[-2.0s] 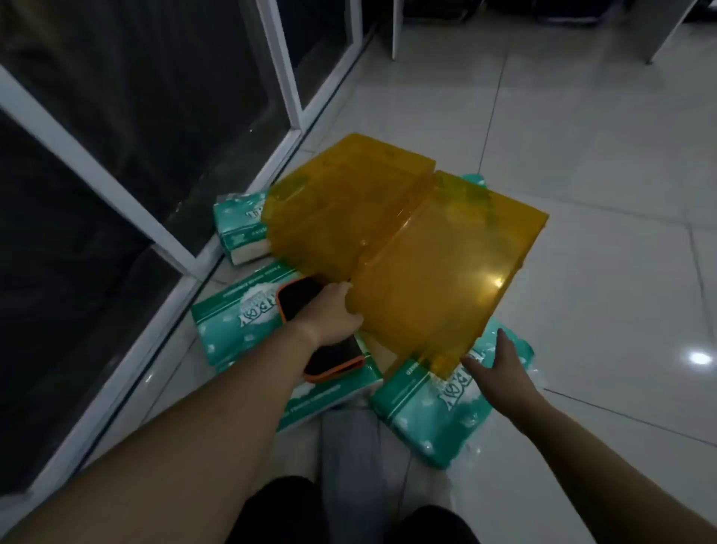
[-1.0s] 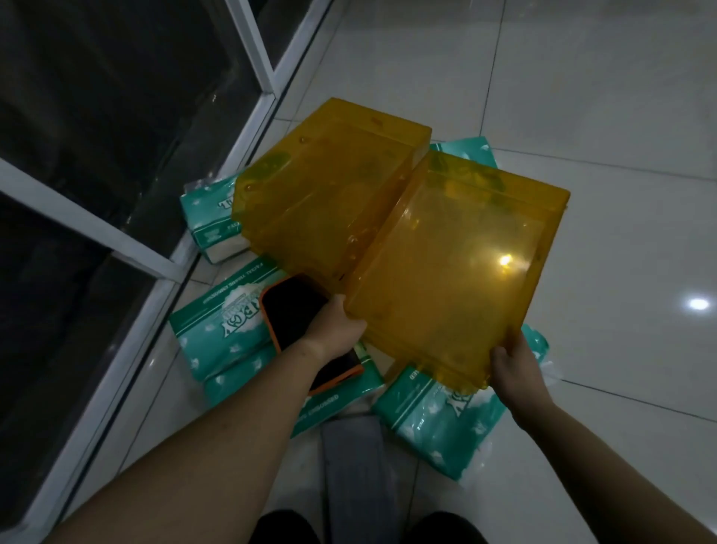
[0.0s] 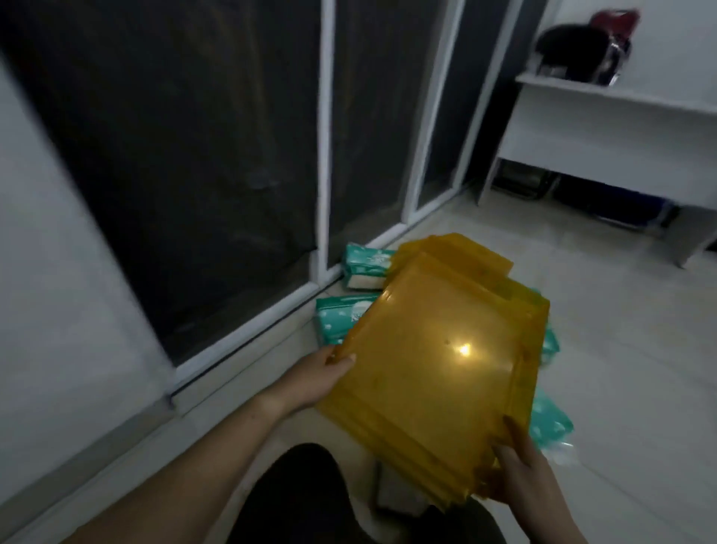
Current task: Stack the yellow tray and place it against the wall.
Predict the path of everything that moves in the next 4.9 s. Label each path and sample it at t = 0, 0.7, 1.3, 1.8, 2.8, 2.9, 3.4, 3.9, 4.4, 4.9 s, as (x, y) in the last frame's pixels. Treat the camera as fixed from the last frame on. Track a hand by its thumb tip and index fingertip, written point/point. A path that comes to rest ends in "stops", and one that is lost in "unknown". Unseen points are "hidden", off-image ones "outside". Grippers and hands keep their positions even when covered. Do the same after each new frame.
yellow plastic tiered tray: (437, 372) (5, 523) outside outside outside outside outside stops
left hand: (359, 350)/(355, 348) outside unknown
right hand: (497, 440)/(501, 408) (117, 542)/(124, 485) outside outside outside outside (141, 493)/(160, 414) (430, 387)/(439, 353) (464, 343)/(475, 332) (453, 277)/(464, 289)

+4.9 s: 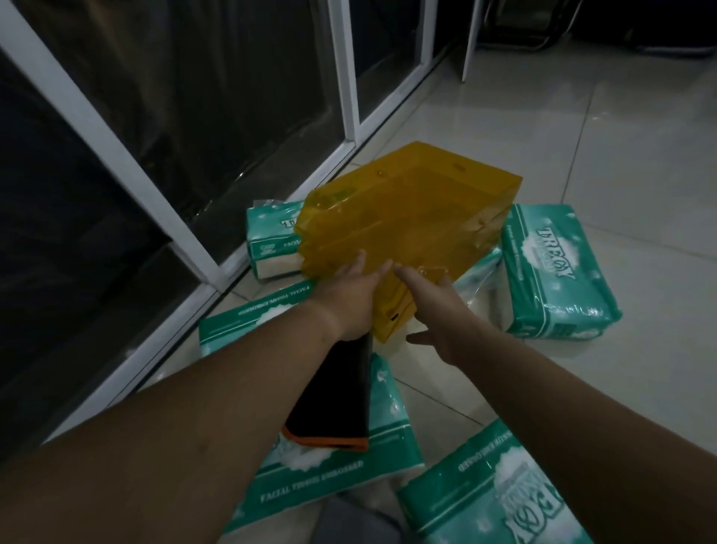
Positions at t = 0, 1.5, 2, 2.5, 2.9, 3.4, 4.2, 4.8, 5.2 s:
yellow plastic tiered tray: (406, 224) (438, 328) (411, 411) outside outside outside outside outside outside
left hand: (371, 302)/(392, 254) (347, 304)/(353, 295) (232, 503)/(262, 488) unknown
right hand: (393, 263)/(429, 266) (545, 398)/(537, 361) unknown

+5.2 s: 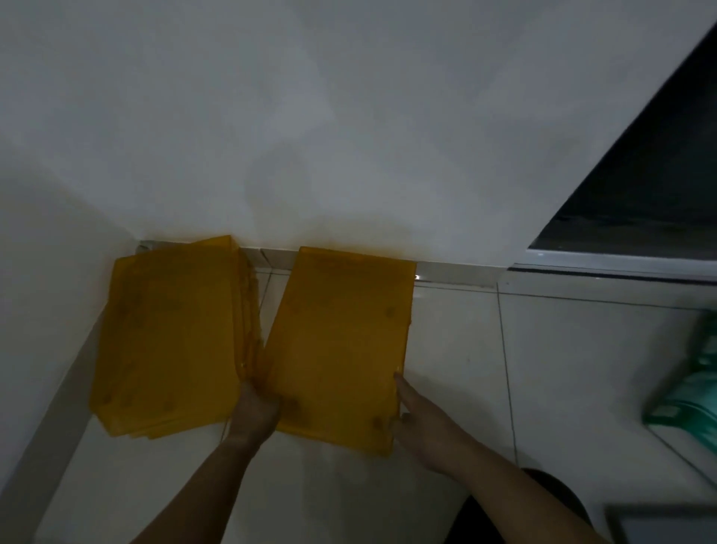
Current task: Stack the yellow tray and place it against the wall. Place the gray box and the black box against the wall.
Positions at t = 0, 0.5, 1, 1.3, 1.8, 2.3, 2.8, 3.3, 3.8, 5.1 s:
yellow plastic tiered tray: (338, 348) (337, 345) (339, 333) stops
gray plastic box: (667, 527) (667, 527) (667, 527) (667, 527) (667, 527) outside outside outside (618, 442) (187, 472)
left hand: (289, 396)/(262, 370) (306, 393)/(251, 367) (619, 454)/(597, 422) outside outside outside (658, 541)/(632, 519) (716, 484)/outside (545, 473)/(517, 425) outside/(115, 537)
right hand: (376, 412)/(395, 364) (425, 422)/(445, 365) (648, 514)/(685, 447) outside outside outside outside outside outside (299, 509)/(307, 446)

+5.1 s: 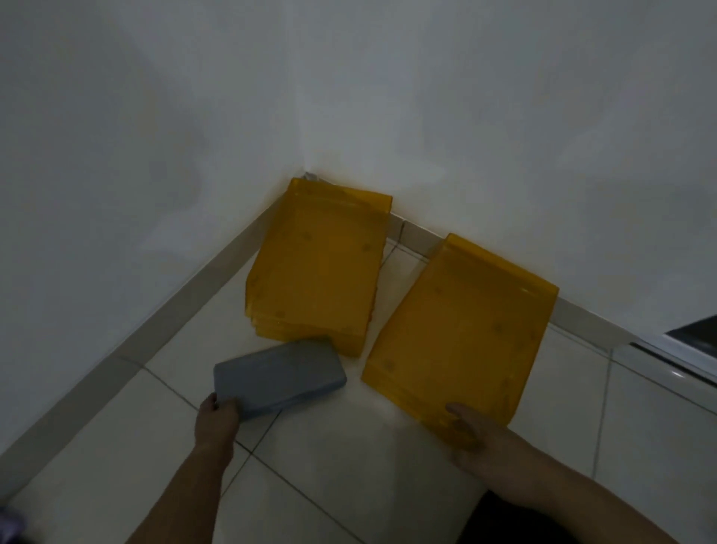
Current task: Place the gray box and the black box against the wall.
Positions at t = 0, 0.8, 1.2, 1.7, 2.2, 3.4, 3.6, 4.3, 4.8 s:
gray plastic box: (280, 377) (321, 377) stops
black case with orange trim: outside outside outside outside outside (636, 445) (574, 409) (537, 365) (546, 370)
left hand: (231, 404)/(222, 396) (488, 455)/(478, 427) outside outside outside (653, 475)/(646, 465) (579, 438)/(584, 430) (536, 385)/(511, 376) (592, 422)/(569, 393)
right hand: (439, 444)/(441, 399) (545, 445)/(555, 390) outside outside outside (668, 489)/(685, 472) (601, 446)/(616, 425) (569, 407)/(584, 378) (614, 432)/(625, 410)

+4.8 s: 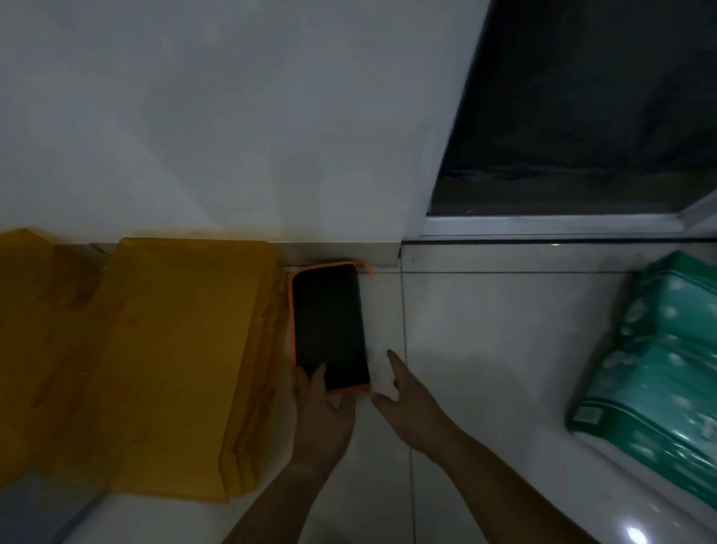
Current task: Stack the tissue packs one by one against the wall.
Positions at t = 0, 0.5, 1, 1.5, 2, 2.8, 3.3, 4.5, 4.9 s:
black case with orange trim: (329, 328) (324, 314) stops
green tissue pack: (655, 421) (655, 421) (673, 434) (626, 443) (566, 418) (392, 347) (367, 338) (319, 308) (319, 308)
left hand: (346, 386)/(324, 360) (564, 452)/(548, 405) (714, 487)/(693, 438) (635, 487)/(623, 466) (543, 461)/(532, 433) (385, 485)/(348, 468) (368, 435)/(325, 423) outside outside
right hand: (368, 386)/(385, 344) outside outside outside outside (540, 346)/(511, 327) (364, 413)/(374, 340) outside outside

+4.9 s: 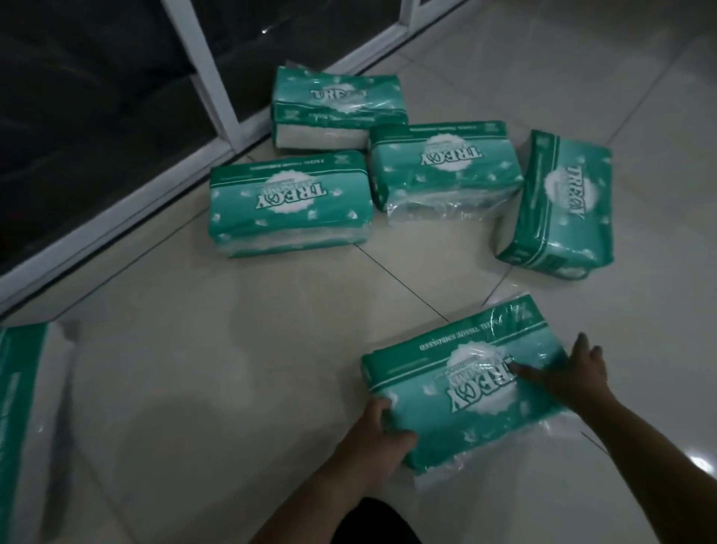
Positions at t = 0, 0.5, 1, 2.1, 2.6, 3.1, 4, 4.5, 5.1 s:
green tissue pack: (470, 381) (408, 382) (173, 399) outside outside outside stops
green tissue pack: (291, 202) (291, 202) (291, 202) (291, 202) (291, 202) (291, 202) (302, 205) (293, 212) (312, 298)
left hand: (422, 436)/(400, 400) (359, 445)/(321, 391) outside outside outside (142, 342)/(127, 292) (254, 253)/(247, 213) (239, 254)/(225, 235) (218, 347)/(198, 336)
right hand: (505, 370)/(571, 343) (452, 383)/(470, 377) (203, 441)/(247, 415) outside outside/(17, 504) (188, 356)/(203, 330) (344, 211)/(355, 232) (338, 220)/(353, 222) (353, 325)/(363, 316)

